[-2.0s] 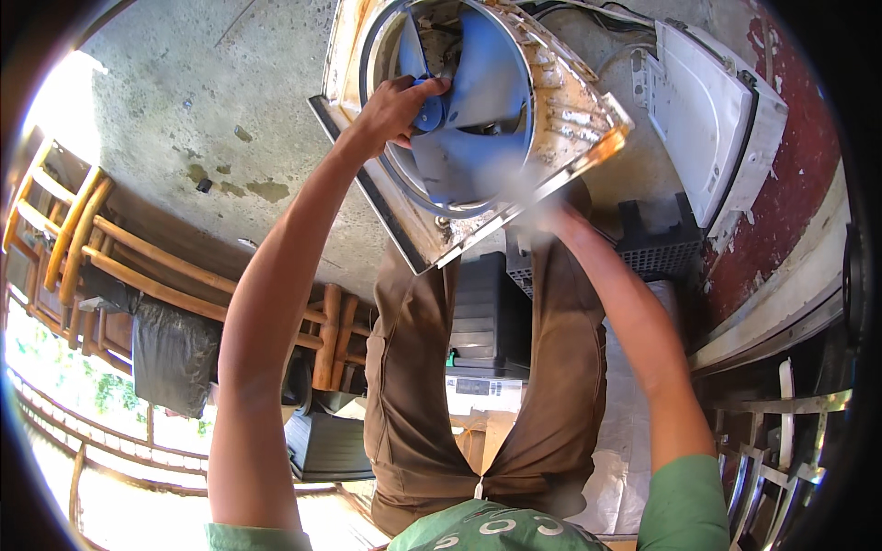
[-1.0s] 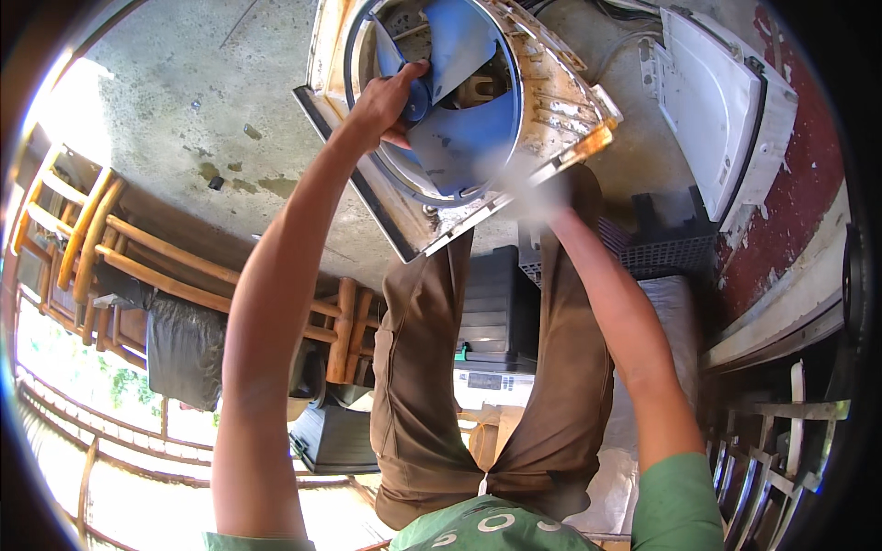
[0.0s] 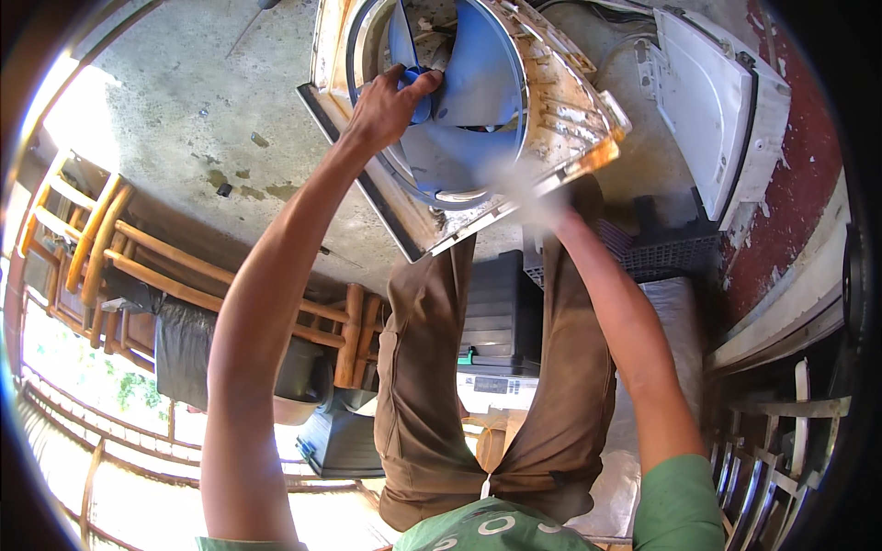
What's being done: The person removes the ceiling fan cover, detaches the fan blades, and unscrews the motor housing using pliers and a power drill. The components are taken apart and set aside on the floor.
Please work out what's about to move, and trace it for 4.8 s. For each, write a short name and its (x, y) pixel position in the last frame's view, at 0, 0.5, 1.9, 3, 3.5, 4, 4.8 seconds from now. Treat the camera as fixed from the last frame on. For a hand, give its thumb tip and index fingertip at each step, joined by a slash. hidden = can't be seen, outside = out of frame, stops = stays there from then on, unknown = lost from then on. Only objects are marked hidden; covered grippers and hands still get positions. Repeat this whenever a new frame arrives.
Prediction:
blue fan blade with outer ring: (436, 96) (437, 100) (433, 99) (424, 86) (416, 80) (399, 62) (361, 38)
rusty white fan housing: (460, 110) (458, 113) (458, 112) (450, 95) (447, 88) (437, 69) (430, 41)
left hand: (437, 69)/(411, 83) (433, 71)/(414, 96) (423, 63)/(407, 93) (415, 49)/(405, 87) (410, 47)/(390, 63) (406, 32)/(384, 45) (390, 13)/(368, 13)
right hand: (489, 174)/(487, 182) (492, 186)/(488, 187) (495, 178)/(494, 194) (487, 158)/(482, 177) (476, 140)/(478, 168) (478, 129)/(473, 144) (555, 65)/(549, 68)

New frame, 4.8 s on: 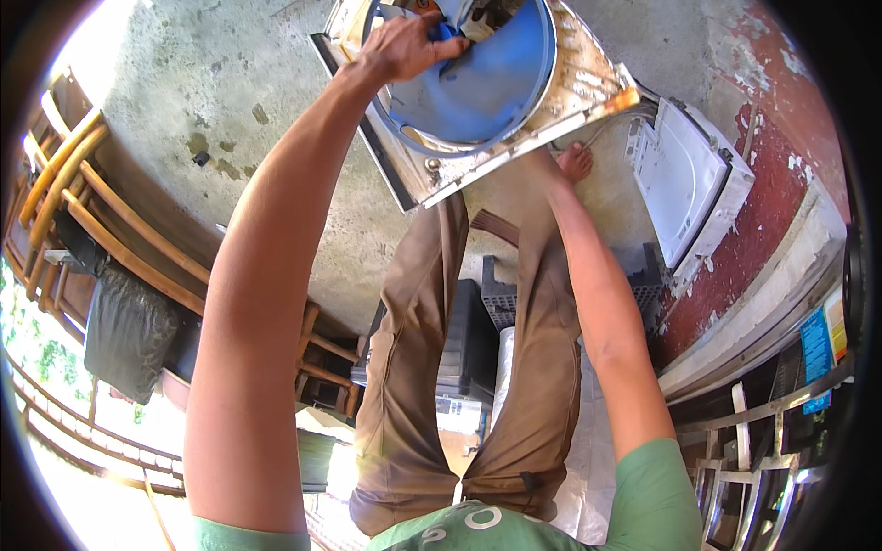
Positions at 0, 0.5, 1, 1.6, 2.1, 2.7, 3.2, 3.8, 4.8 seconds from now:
blue fan blade with outer ring: (458, 52) (449, 51) (452, 52) (327, 76) (210, 204) (177, 67) stops
rusty white fan housing: (469, 72) (464, 71) (464, 73) (471, 65) (494, 52) (536, 90) (439, 82) (345, 121) (266, 118)
metal fan motor: hidden hidden hidden (477, 44) (506, 49) (539, 85) (441, 79) (345, 115) (258, 112)
red-handled pliers: hidden hidden hidden (480, 96) (522, 92) (535, 124) (457, 136) (374, 169) (487, 131)
left hand: (466, 38)/(434, 28) (454, 31)/(419, 38) (457, 45)/(437, 30) (279, 44)/(292, 73) (198, 189)/(202, 212) (178, 56)/(163, 65) (334, 110)/(361, 106) (254, 215)/(289, 186) (227, 210)/(247, 185)
right hand: (568, 123)/(560, 124) (571, 121)/(567, 121) (575, 119)/(576, 121) (571, 122)/(570, 120) (561, 106)/(555, 108) (569, 127)/(564, 127) (489, 154)/(465, 155) (383, 190)/(376, 191) (484, 84)/(511, 67)

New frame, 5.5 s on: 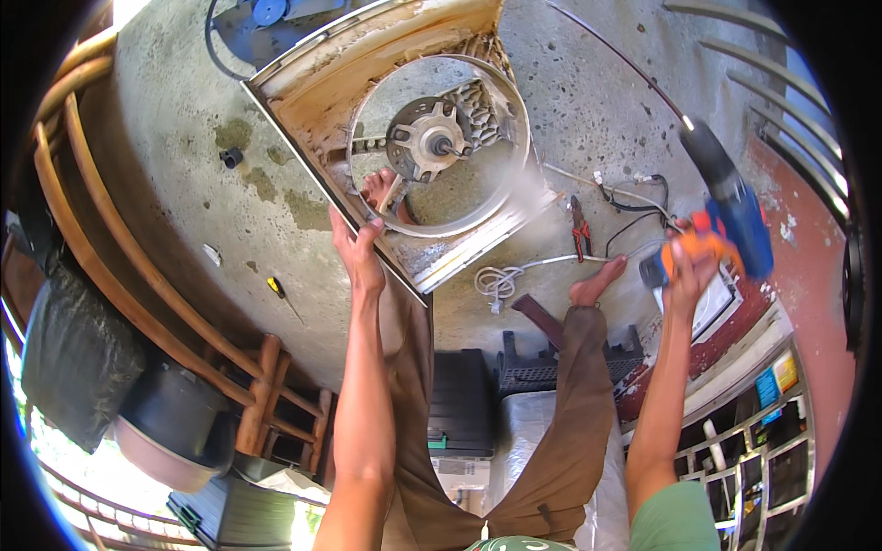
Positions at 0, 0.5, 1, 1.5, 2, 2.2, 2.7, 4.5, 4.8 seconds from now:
rusty white fan housing: (411, 138) (412, 121) (394, 118) stops
metal fan motor: (431, 141) (420, 117) (384, 118) stops
blue and orange cordless drill: (725, 218) (622, 230) (457, 158) (451, 167) (427, 164) (415, 147) (408, 146) (527, 162) (538, 159)
left hand: (374, 223)/(358, 196) (334, 150)/(347, 145) (374, 141)/(345, 116) (410, 105)/(403, 93) (409, 102)/(403, 93) (407, 101)/(400, 92) (408, 100)/(399, 90) (411, 103)/(399, 90) (455, 100)/(454, 83)
right hand: (677, 236)/(698, 211) (588, 252)/(596, 224) (444, 198)/(450, 141) (438, 199)/(438, 133) (413, 194)/(411, 124) (407, 186)/(401, 121) (397, 186)/(396, 117) (504, 195)/(518, 167) (512, 201)/(528, 161)

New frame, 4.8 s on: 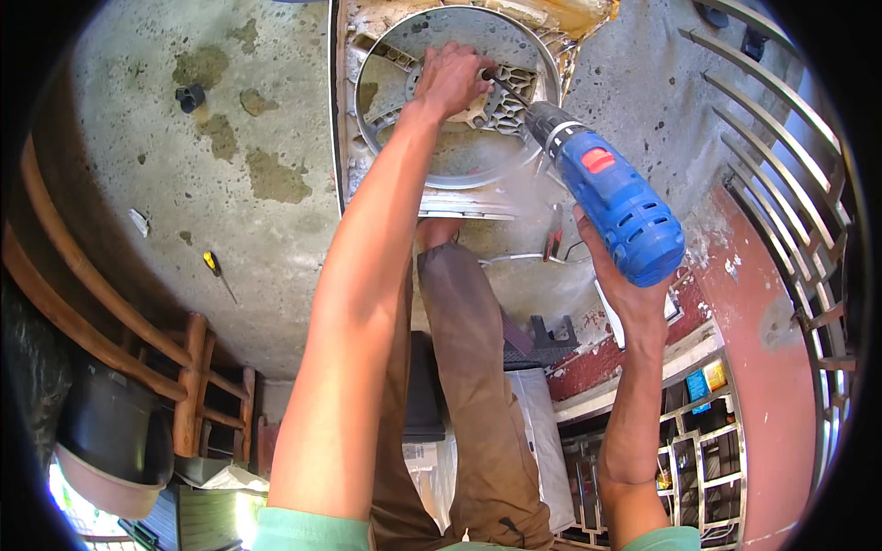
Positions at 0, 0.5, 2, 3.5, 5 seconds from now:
blue and orange cordless drill: (613, 196) (614, 180) (610, 187) (574, 255) (553, 254)
left hand: (488, 84)/(491, 65) (489, 78)/(493, 67) (480, 74)/(492, 65) (485, 123)/(500, 131) (471, 116)/(491, 117)
right hand: (582, 227)/(604, 194) (585, 203)/(603, 179) (581, 212)/(612, 156) (545, 275)/(584, 215) (545, 269)/(569, 206)

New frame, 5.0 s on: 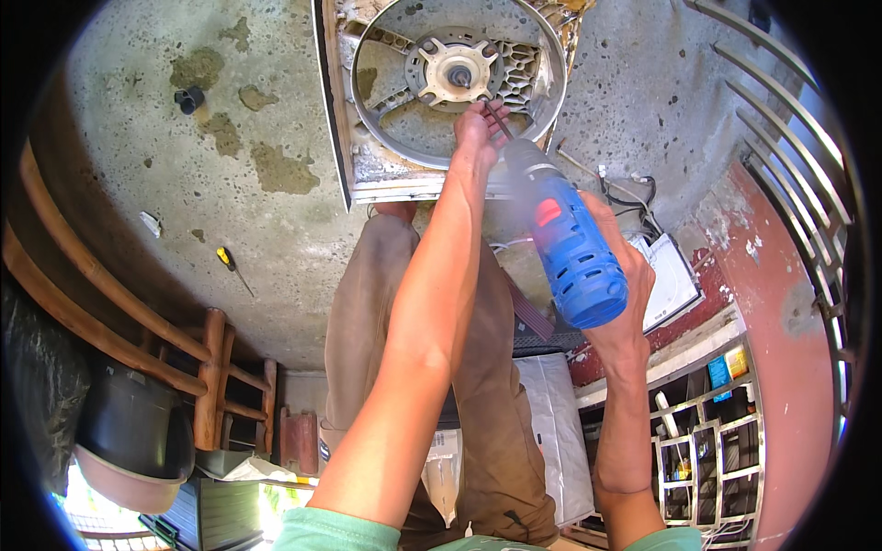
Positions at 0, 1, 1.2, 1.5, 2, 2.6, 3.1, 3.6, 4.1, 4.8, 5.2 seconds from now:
blue and orange cordless drill: (565, 241) (569, 247) (568, 246) (553, 278) (517, 247) (477, 243) (484, 241) (483, 240) (480, 247) (498, 278) (651, 254)
left hand: (478, 100)/(499, 101) (479, 104)/(501, 101) (482, 104)/(502, 103) (462, 112)/(480, 115) (428, 105)/(446, 104) (426, 103)/(443, 105) (423, 103)/(444, 103) (423, 102)/(443, 102) (422, 100)/(444, 102) (420, 98)/(445, 101) (430, 94)/(429, 105)
right hand: (557, 257)/(581, 189) (561, 260)/(585, 191) (565, 258)/(584, 194) (543, 283)/(565, 214) (505, 262)/(530, 184) (483, 263)/(506, 178) (492, 254)/(509, 172) (493, 252)/(508, 170) (488, 259)/(505, 177) (522, 288)/(531, 222) (638, 250)/(678, 227)

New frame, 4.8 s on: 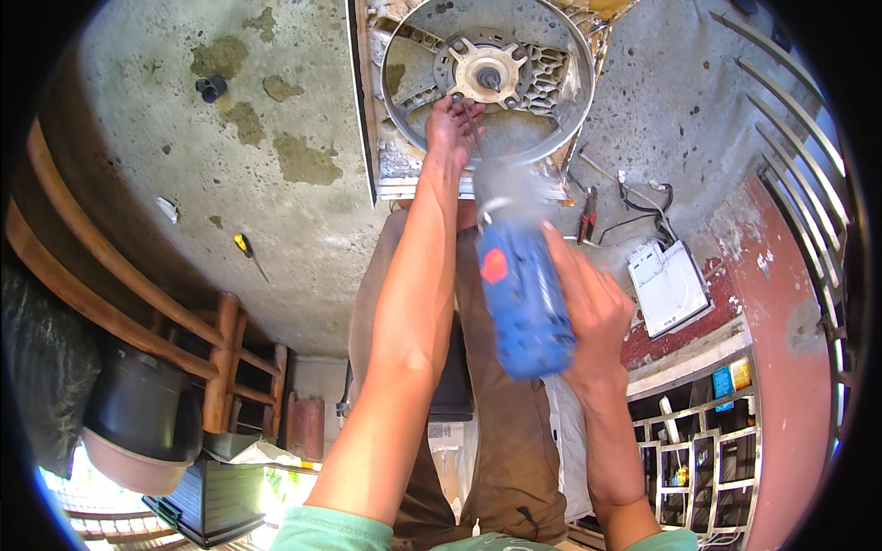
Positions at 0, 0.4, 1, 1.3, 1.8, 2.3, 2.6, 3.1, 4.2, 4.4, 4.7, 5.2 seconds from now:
rusty white fan housing: (480, 83) (480, 83) (472, 85) (481, 84) (500, 109) (538, 141) (517, 119) (508, 114) (508, 112) (516, 114) stops
metal fan motor: (487, 74) (487, 74) (485, 75) (487, 77) (511, 91) (532, 126) (510, 106) (512, 98) (513, 95) (518, 95) stops
blue and orange cordless drill: (521, 282) (667, 263) (645, 118) (655, 121) stops
left hand: (446, 96)/(471, 100) (459, 94)/(457, 104) (357, 85)/(382, 66) (384, 94)/(390, 74) (488, 155)/(416, 94) (516, 262)/(414, 143) (495, 212)/(414, 120) (503, 191)/(415, 105) (514, 178)/(430, 92) (517, 180)/(439, 93) stops
right hand: (543, 293)/(557, 231) (653, 260)/(693, 241) (639, 130)/(653, 100) (465, 101)/(499, 58) (475, 105)/(544, 71) (492, 142)/(575, 104) (472, 120)/(548, 87) (551, 84)/(547, 81) (549, 73)/(554, 67) (549, 76)/(558, 73) (549, 70)/(559, 66) (550, 71)/(560, 77)

